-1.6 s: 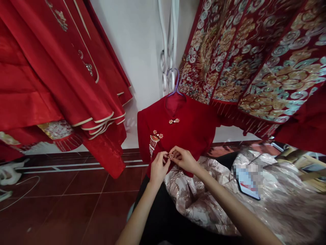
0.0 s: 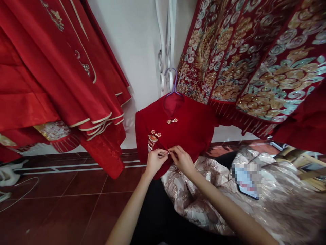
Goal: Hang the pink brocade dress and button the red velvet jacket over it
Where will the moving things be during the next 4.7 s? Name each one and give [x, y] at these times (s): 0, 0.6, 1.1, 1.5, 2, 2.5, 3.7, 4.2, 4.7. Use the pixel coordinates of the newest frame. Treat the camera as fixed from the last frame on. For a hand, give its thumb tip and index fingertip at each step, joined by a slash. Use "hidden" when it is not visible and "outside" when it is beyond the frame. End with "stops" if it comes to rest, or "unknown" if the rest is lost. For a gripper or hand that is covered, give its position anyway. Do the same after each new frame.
red velvet jacket: [176, 132] [176, 132] [176, 132] [176, 133] [177, 133] [178, 134] [177, 112] [215, 138] hidden
pink brocade dress: [213, 195] [213, 195] [213, 195] [213, 195] [213, 195] [213, 195] [213, 195] [195, 178] [196, 178]
left hand: [167, 156]/[168, 153] [164, 156]/[164, 153] [167, 154]/[166, 154] [156, 135]/[157, 135] [160, 132]/[164, 132] [175, 123]/[175, 122] [149, 118]/[147, 115] [142, 108]/[143, 110] [142, 109]/[143, 111]
right hand: [172, 153]/[169, 151] [174, 154]/[174, 149] [171, 156]/[171, 154] [175, 157]/[175, 154] [176, 159]/[176, 156] [192, 160]/[189, 157] [202, 110]/[206, 105] unknown

